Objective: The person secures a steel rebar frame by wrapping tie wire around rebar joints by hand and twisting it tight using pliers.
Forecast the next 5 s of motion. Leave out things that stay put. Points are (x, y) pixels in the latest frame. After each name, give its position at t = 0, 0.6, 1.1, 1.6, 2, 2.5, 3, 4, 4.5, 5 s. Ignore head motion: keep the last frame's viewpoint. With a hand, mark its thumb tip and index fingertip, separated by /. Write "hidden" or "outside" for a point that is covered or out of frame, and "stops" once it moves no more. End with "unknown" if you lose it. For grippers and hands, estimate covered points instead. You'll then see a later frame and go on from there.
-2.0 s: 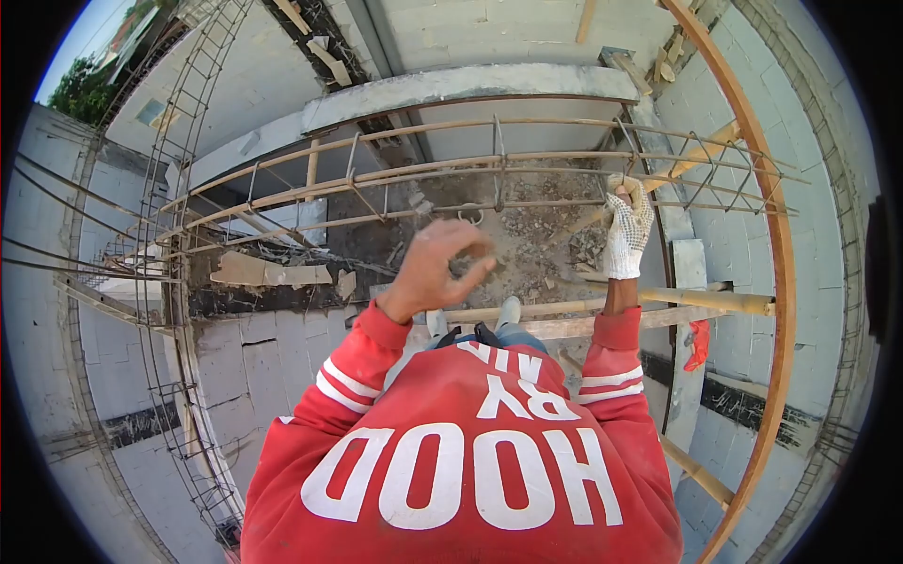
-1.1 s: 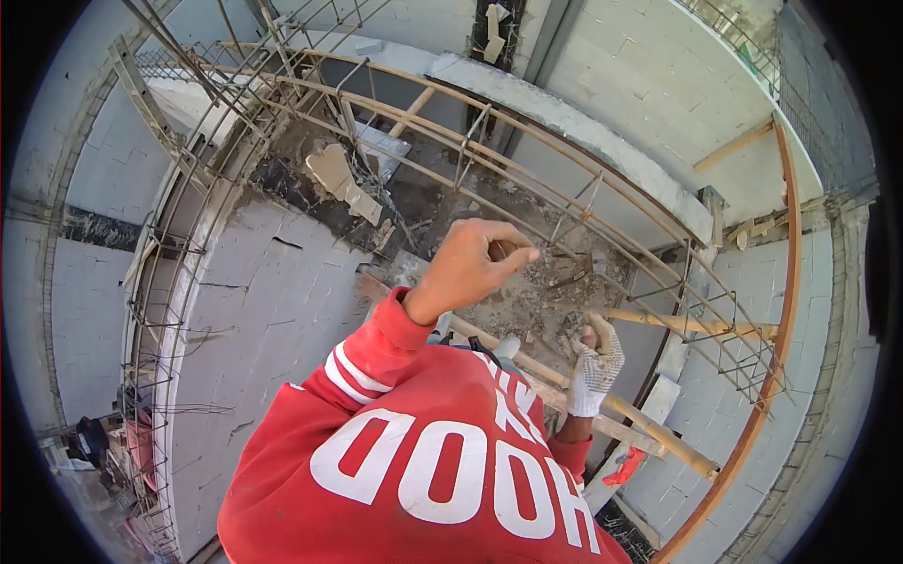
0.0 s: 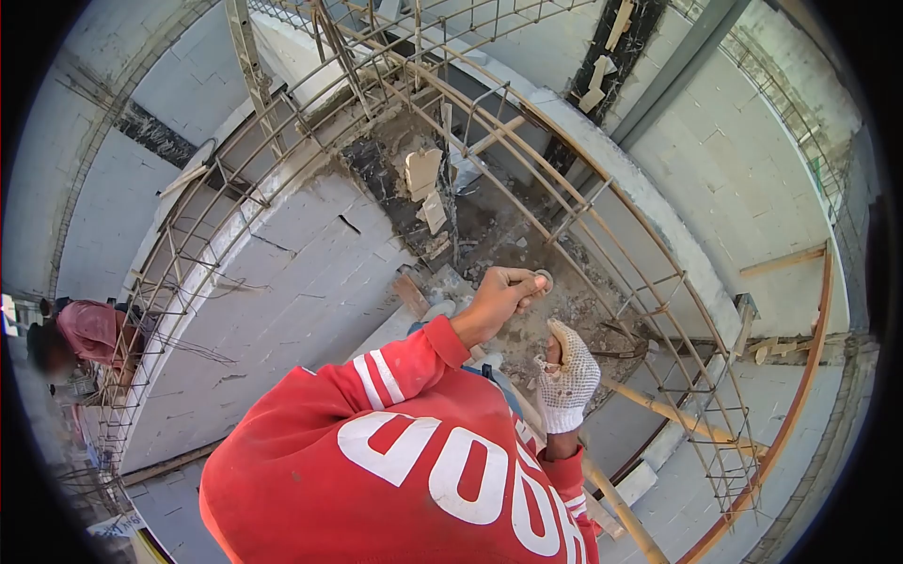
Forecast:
thin steel tie wire: (543, 285) (571, 192) (608, 180) (613, 181) (621, 179) (625, 183) (625, 187) (616, 190) (619, 186) (627, 190)
left hand: (541, 276)/(546, 287) (528, 164)/(526, 162) (600, 157)/(599, 153) (605, 183)/(599, 172) (621, 175)/(618, 176) (620, 177)/(611, 173) (618, 180)/(616, 179) (619, 179)/(611, 175) (623, 181)/(617, 177) (620, 177)/(617, 179)
right hand: (550, 340)/(553, 323) (625, 231)/(628, 220) (610, 195)/(621, 190) (605, 191)/(611, 195) (624, 204)/(629, 200) (635, 206)/(628, 200) (636, 194)/(652, 206) (584, 223)/(594, 218) (603, 204)/(621, 223) (580, 434)/(602, 421)

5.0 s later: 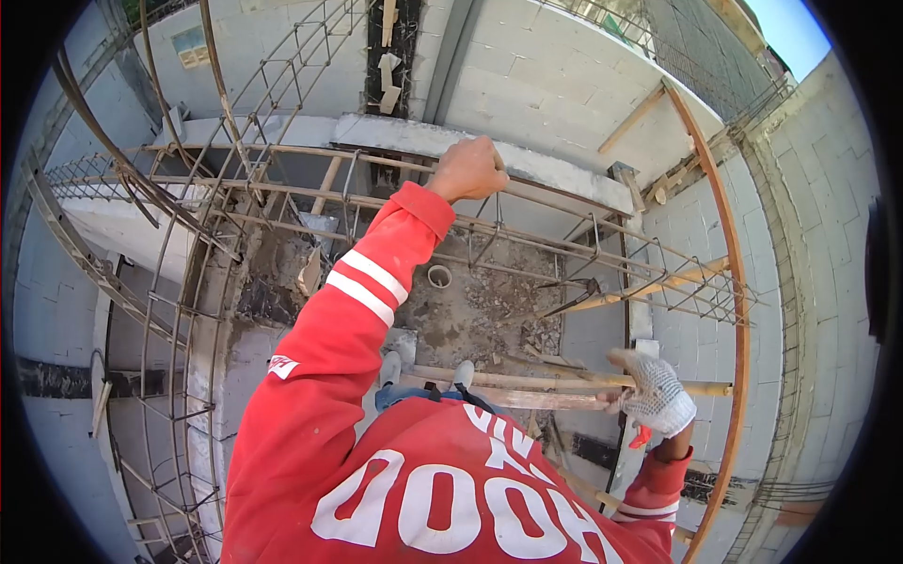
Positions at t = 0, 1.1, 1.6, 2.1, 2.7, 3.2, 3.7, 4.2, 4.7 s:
thin steel tie wire: (504, 179) hidden hidden hidden hidden (499, 165) (493, 148) (484, 130) (484, 130)
long-handled steel pliers: (574, 295) (574, 295) (574, 295) (574, 295) (574, 295) (574, 295) (622, 295) (685, 269) (531, 167)
left hand: (492, 173)/(489, 175) (526, 170)/(515, 159) unknown
right hand: (610, 380)/(615, 360) (514, 164)/(501, 163) unknown

